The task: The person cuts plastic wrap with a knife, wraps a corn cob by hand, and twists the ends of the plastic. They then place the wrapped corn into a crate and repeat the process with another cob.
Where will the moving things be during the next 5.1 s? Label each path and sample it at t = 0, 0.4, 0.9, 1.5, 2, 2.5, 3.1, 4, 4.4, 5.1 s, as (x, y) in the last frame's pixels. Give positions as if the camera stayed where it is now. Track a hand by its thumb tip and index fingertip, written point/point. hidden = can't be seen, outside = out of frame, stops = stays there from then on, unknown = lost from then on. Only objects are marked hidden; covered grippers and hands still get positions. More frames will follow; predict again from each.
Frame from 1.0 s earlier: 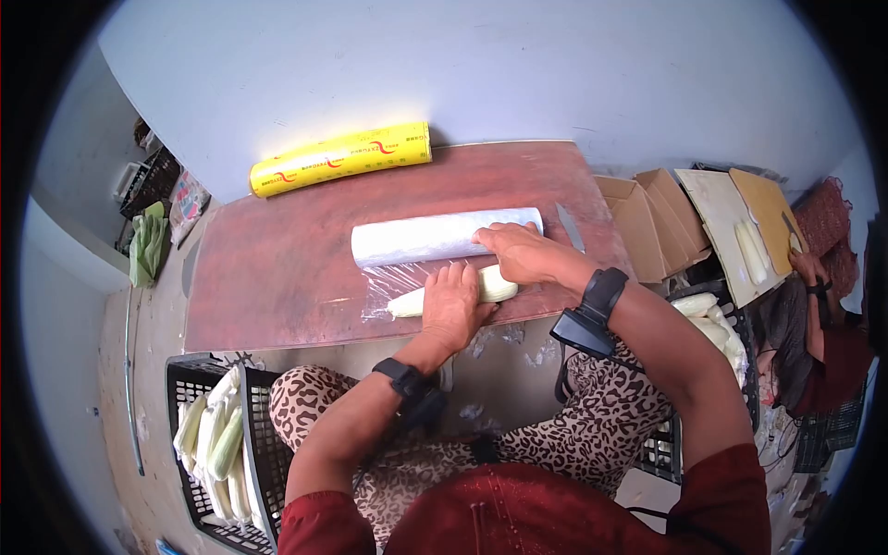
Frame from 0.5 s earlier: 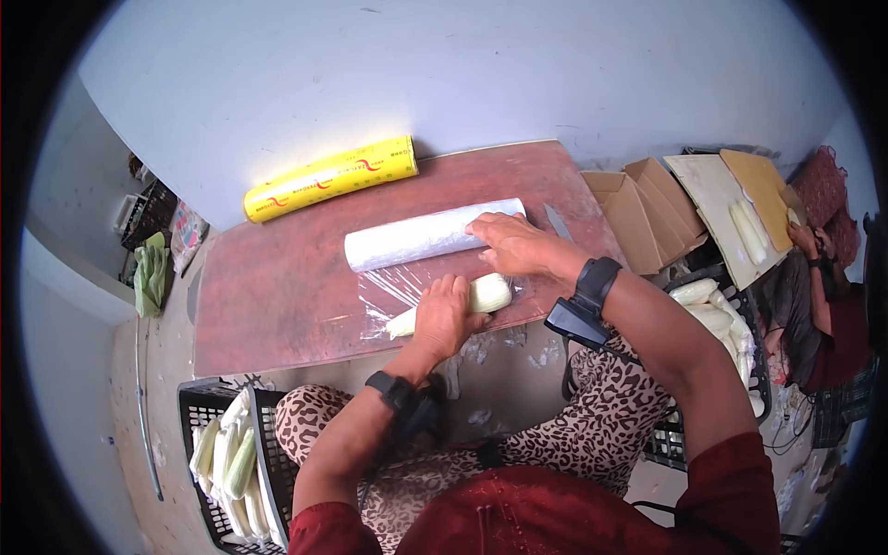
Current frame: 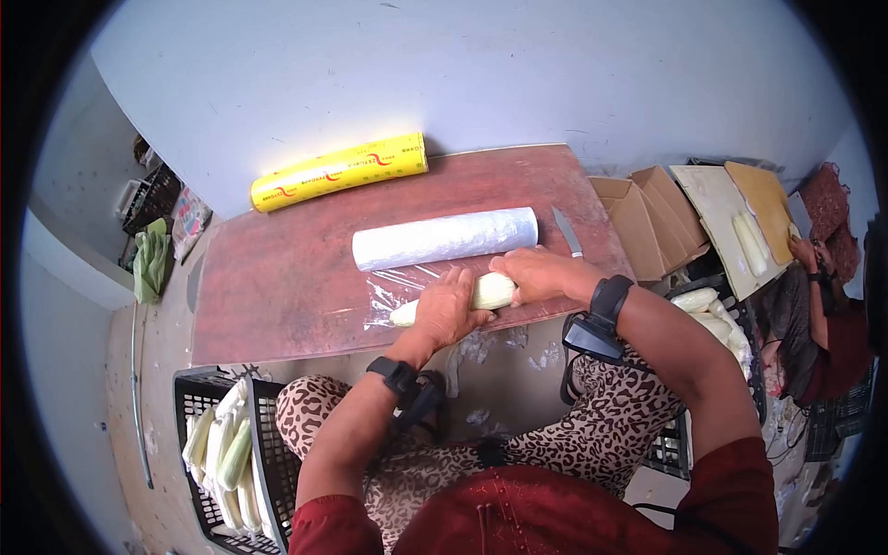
left hand: (490, 316)/(469, 285) (487, 316)/(469, 281) (484, 316)/(469, 281) (444, 327)/(417, 303) (423, 332)/(393, 315) (384, 328)/(371, 317) (358, 307)/(347, 305) (468, 319)/(462, 278) (463, 325)/(460, 280) (462, 324)/(457, 279)
right hand: (515, 299)/(503, 277) (548, 283)/(548, 281) (498, 314)/(487, 285) (499, 305)/(490, 281) (498, 310)/(485, 284) (500, 313)/(485, 283) (499, 312)/(487, 285) (499, 309)/(489, 284) (532, 259)/(525, 230) (605, 274)/(616, 264)

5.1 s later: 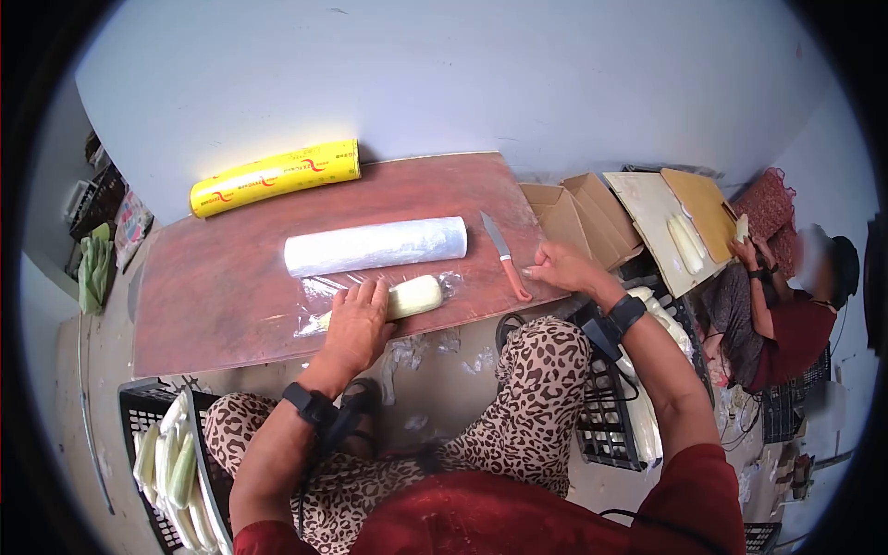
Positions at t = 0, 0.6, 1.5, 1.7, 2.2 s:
knife with orange handle: (502, 253) (425, 257) (324, 265) (301, 277) (286, 296)
left hand: (389, 328)/(382, 282) (407, 327)/(399, 289) (371, 325)/(349, 295) stops
right hand: (531, 275)/(543, 266) (523, 270)/(528, 264) (408, 251)/(401, 244) (371, 267)/(374, 258) (355, 284)/(356, 275)

